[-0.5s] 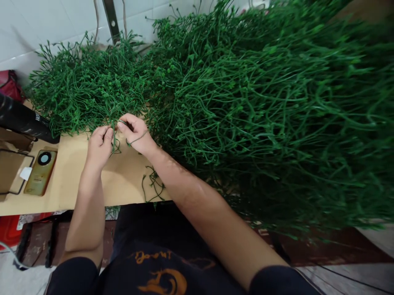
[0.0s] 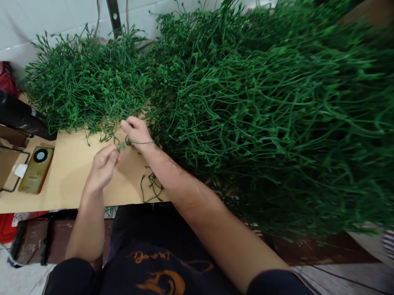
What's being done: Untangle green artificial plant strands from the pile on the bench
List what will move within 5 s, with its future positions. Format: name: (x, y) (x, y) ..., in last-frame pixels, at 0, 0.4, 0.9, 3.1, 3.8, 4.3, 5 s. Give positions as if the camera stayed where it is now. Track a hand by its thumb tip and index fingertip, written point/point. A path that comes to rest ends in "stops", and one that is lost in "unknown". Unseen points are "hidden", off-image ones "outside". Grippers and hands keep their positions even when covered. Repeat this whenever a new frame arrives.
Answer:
long green artificial plant strand: hidden hidden hidden (51, 172) (51, 175) (54, 179) (52, 188)
thin green plant sprig: (126, 144) (179, 153) hidden hidden hidden hidden hidden
left hand: (124, 153)/(120, 166) (168, 143)/(170, 146) (149, 141)/(157, 129) unknown
right hand: (123, 118)/(131, 127) (121, 116)/(129, 127) (119, 112)/(123, 125) (69, 175)/(61, 163) (160, 188)/(151, 178) (181, 185)/(169, 180) (181, 180)/(172, 175)

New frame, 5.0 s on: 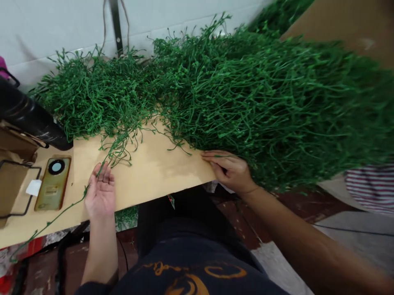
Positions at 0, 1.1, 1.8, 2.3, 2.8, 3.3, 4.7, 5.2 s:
long green artificial plant strand: (85, 193) (86, 188) (86, 189) (96, 199) (98, 210) (93, 225) (128, 166) (105, 166)
bunch of green artificial plant sprigs: (122, 143) (122, 143) (122, 143) (122, 143) (133, 144) (142, 150) (141, 144) (142, 142)
left hand: (92, 174)/(99, 167) (85, 170)/(99, 165) (81, 177)/(97, 168) (98, 180)/(108, 183) (103, 190)/(116, 191) (112, 205)/(121, 202) (141, 167)/(131, 159) (104, 166)/(99, 163)
right hand: (212, 164)/(202, 161) (224, 178)/(217, 176) (233, 183)/(227, 182) (159, 179)/(153, 178) (144, 138)/(143, 147) (152, 159)/(150, 159) (157, 180)/(148, 175) (153, 158)/(150, 155)

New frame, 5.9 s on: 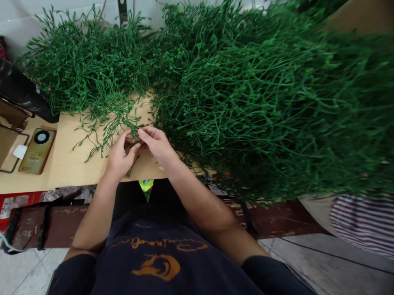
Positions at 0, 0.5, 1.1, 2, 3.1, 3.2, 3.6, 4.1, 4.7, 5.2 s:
bunch of green artificial plant sprigs: (123, 127) (124, 127) (123, 122) (126, 119) (122, 115) (123, 113) (125, 113) (125, 116) (129, 112) (121, 112)
short green stem piece: hidden hidden hidden hidden hidden hidden hidden hidden (143, 121) (122, 152)
left hand: (138, 145)/(132, 132) (130, 139)/(131, 142) (134, 122)/(134, 134) (134, 116)/(137, 124) (140, 120)/(133, 128) (142, 121)/(135, 128) (137, 117)/(136, 122) unknown
right hand: (133, 128)/(138, 136) (134, 131)/(142, 140) (131, 147)/(131, 153) (147, 152)/(151, 162) unknown

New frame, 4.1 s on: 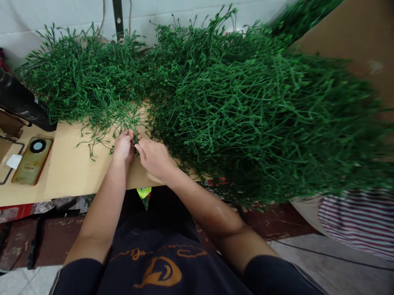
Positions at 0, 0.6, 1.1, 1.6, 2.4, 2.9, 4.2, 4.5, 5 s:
short green stem piece: hidden (142, 130) (124, 161) hidden hidden hidden hidden hidden hidden
right hand: (137, 145)/(138, 147) (143, 126)/(140, 131) (133, 161)/(134, 168) unknown

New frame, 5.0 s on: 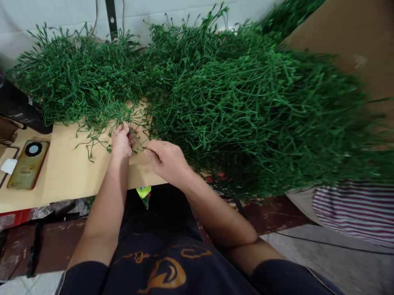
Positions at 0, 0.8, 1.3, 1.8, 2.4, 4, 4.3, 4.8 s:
short green stem piece: hidden hidden (140, 131) (348, 21) hidden hidden hidden hidden
left hand: (127, 122)/(127, 126) (138, 121)/(134, 130) (130, 120)/(130, 126) (128, 117)/(128, 126) (132, 119)/(132, 125) (120, 124)/(117, 126) (121, 120)/(118, 126) (122, 122)/(120, 127)
right hand: (147, 152)/(151, 160) (142, 128)/(147, 127) (145, 131)/(144, 138) (274, 73)/(247, 86) (143, 131)/(142, 135) (123, 163)/(121, 168) (204, 110)/(197, 119) (150, 184)/(146, 177)

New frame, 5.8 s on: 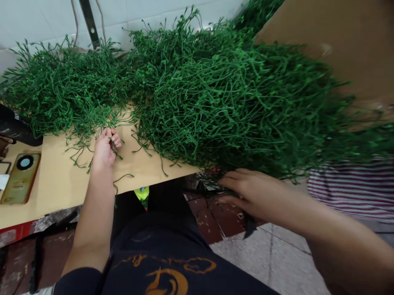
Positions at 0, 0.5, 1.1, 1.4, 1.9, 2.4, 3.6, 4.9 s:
bunch of green artificial plant sprigs: (103, 127) (104, 125) (108, 127) (107, 127) (109, 128) (106, 131) (115, 132) (118, 128)
small green plant sprig: hidden hidden hidden (124, 125) (124, 125) (123, 131) (135, 136) (139, 141)
left hand: (113, 129)/(112, 134) (114, 131)/(112, 134) (120, 131)/(118, 139) (122, 131)/(120, 138) (114, 127)/(117, 132) (112, 126)/(116, 133) (122, 135)/(122, 133) (130, 121)/(128, 136)
right hand: (217, 193)/(218, 188) (131, 182)/(125, 181) (143, 137)/(138, 127) (128, 127)/(127, 126) (127, 141)/(125, 141) (124, 147)/(124, 148) (138, 133)/(140, 145) (148, 155)/(152, 167)

